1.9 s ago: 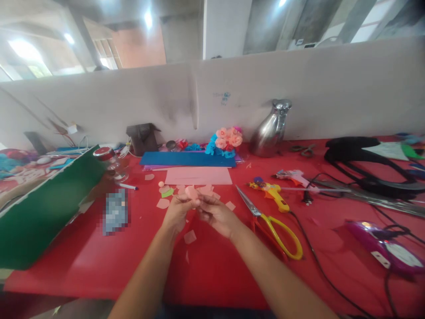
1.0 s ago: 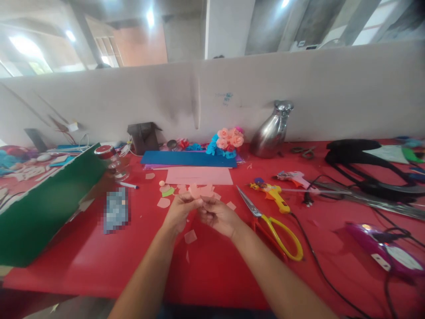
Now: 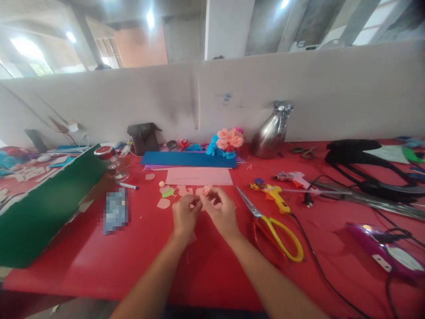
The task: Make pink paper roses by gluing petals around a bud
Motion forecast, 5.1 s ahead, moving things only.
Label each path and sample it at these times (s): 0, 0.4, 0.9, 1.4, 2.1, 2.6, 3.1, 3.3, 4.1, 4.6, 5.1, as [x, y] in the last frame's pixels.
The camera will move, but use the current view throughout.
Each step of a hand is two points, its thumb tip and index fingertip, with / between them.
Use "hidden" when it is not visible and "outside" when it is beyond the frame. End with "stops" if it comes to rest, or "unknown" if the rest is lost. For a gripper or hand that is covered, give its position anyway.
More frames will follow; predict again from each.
pink paper rose bud: [207, 191] [207, 192] [209, 193] [209, 193] [208, 193] [205, 194] [201, 192] [203, 193] [213, 199] stops
left hand: [200, 201]/[203, 203] [204, 200]/[204, 204] [205, 200]/[204, 203] [209, 202]/[206, 206] [208, 202]/[208, 201] [207, 203]/[207, 206] [206, 200]/[206, 204] [206, 200]/[206, 205] [207, 202]/[207, 209] [210, 206]/[213, 212] [211, 204]/[213, 209]
right hand: [203, 197]/[205, 195] [209, 194]/[207, 195] [212, 197]/[211, 197] [213, 196]/[212, 199] [208, 191]/[209, 198] [204, 196]/[205, 198] [207, 191]/[206, 195] [210, 190]/[208, 198] [213, 191]/[212, 196] [215, 192]/[215, 202] [215, 196]/[216, 201]

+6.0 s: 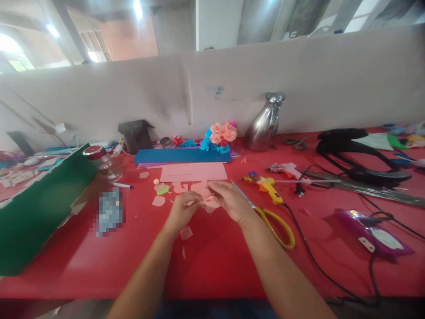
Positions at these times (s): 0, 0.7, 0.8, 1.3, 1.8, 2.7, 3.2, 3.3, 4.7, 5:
pink paper rose bud: [209, 196] [204, 191] [205, 191] [205, 191] [205, 190] [207, 190] [205, 190] [205, 192] [198, 185] [199, 187]
scissors with yellow and red handles: [260, 214] [260, 214] [260, 214] [260, 214] [260, 214] [260, 214] [260, 214] [260, 214] [219, 223] [217, 221]
left hand: [205, 201]/[206, 206] [201, 197]/[200, 203] [201, 197]/[200, 203] [205, 198]/[206, 200] [202, 197]/[200, 203] [201, 195]/[200, 201] stops
right hand: [210, 183]/[207, 191] [208, 183]/[206, 192] [209, 182]/[205, 192] [206, 186]/[206, 193] [208, 181]/[206, 188] [210, 181]/[209, 182] [209, 182]/[209, 180] [215, 180]/[216, 178] [216, 234]/[212, 220] [213, 226]/[210, 213]

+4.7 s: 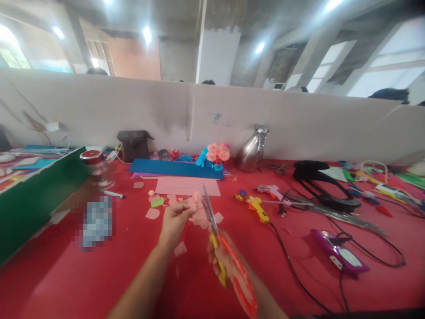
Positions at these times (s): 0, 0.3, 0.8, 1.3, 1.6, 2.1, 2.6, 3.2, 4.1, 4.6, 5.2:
scissors with yellow and red handles: [216, 237] [214, 236] [213, 236] [214, 236] [215, 237] [217, 238] [219, 241] [224, 246] [226, 246] [227, 247] [235, 251]
right hand: [214, 248]/[208, 235] [211, 241]/[206, 228] [212, 239]/[205, 230] [210, 237]/[207, 233] [212, 236]/[209, 237] [214, 237]/[210, 239] [218, 241]/[211, 246] [229, 250]/[218, 260] [226, 247]/[213, 253] [228, 246]/[220, 251] [237, 250]/[226, 245]

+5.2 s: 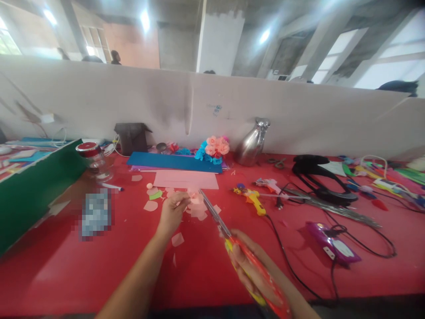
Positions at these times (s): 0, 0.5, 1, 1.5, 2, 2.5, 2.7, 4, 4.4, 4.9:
pink paper rose bud: [195, 196] [195, 195] [194, 192] [192, 193] [195, 196] [195, 194] [195, 194] [194, 194] [170, 184] [150, 179]
scissors with yellow and red handles: [231, 241] [240, 218] [242, 210] stops
pink paper petal cutout: hidden hidden hidden hidden hidden hidden hidden hidden [197, 209] [182, 206]
left hand: [190, 199]/[190, 203] [192, 197]/[191, 203] [194, 197]/[194, 199] [193, 196]/[193, 198] [196, 196]/[193, 205] [194, 196]/[193, 204] [194, 196]/[193, 204] [193, 199]/[193, 199] [177, 188]/[174, 192] [157, 183]/[155, 189]
right hand: [233, 240]/[223, 236] [237, 222]/[235, 212] [234, 211]/[225, 203] [193, 191]/[193, 192] [196, 194]/[195, 197] [195, 195]/[197, 196] [195, 194]/[196, 195] [194, 200]/[193, 199] [201, 197]/[198, 195] [185, 211]/[182, 210]

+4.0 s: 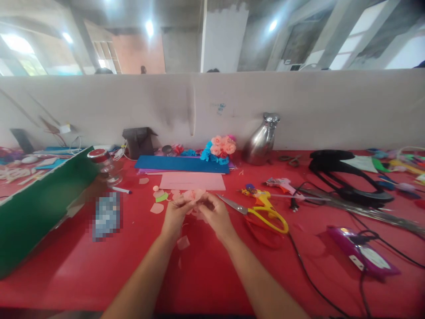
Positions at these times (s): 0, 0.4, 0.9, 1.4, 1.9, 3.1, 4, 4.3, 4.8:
pink paper rose bud: [198, 197] [173, 187] [153, 182] [169, 186] [177, 191] [186, 193] stops
pink paper petal cutout: hidden [202, 212] [187, 209] [195, 200] [194, 205] [197, 205] stops
left hand: [196, 202]/[196, 202] [180, 191]/[178, 195] [160, 186]/[159, 192] [176, 189]/[173, 196] [193, 197]/[189, 195] [197, 203]/[195, 197] [196, 200]/[192, 208] [195, 200]/[190, 208] [199, 202]/[198, 201]
right hand: [198, 202]/[196, 202] [205, 199]/[202, 198] [190, 214]/[187, 213] [197, 200]/[198, 203] [199, 198]/[199, 203] [200, 204]/[200, 208] [196, 203]/[194, 206] [197, 206]/[194, 207] [198, 202]/[196, 201]

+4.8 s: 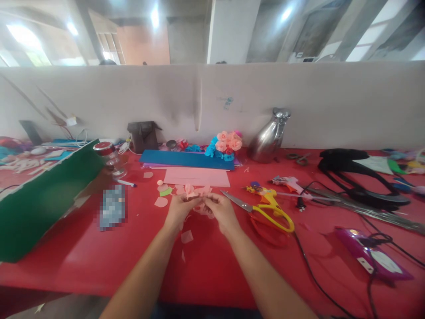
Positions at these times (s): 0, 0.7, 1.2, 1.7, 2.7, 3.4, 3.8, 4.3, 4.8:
pink paper rose bud: [189, 191] [190, 191] [181, 190] [189, 190] [188, 192] [201, 200] [208, 210] stops
scissors with yellow and red handles: [258, 211] [258, 211] [258, 211] [258, 211] [256, 215] [226, 197] stops
yellow hot glue gun: [269, 195] [269, 195] [269, 195] [269, 195] [269, 195] [267, 197] [280, 193] [277, 232] [242, 234]
pink paper petal cutout: [201, 198] [201, 197] [196, 197] [196, 197] [192, 200] [208, 210] [209, 221] [205, 227] [206, 229]
left hand: [204, 198]/[203, 197] [203, 196]/[201, 194] [192, 192]/[188, 196] [202, 196]/[199, 191] [201, 199]/[198, 199] [211, 213]/[205, 216] [209, 225]/[202, 220] [202, 228]/[201, 221] [202, 228]/[203, 223]
right hand: [203, 198]/[201, 197] [201, 199]/[202, 195] [205, 200]/[202, 195] [203, 194]/[200, 194] [267, 229]/[253, 214] [263, 204]/[260, 198] [274, 202]/[275, 201] [271, 241]/[273, 251] [240, 243]/[239, 245]

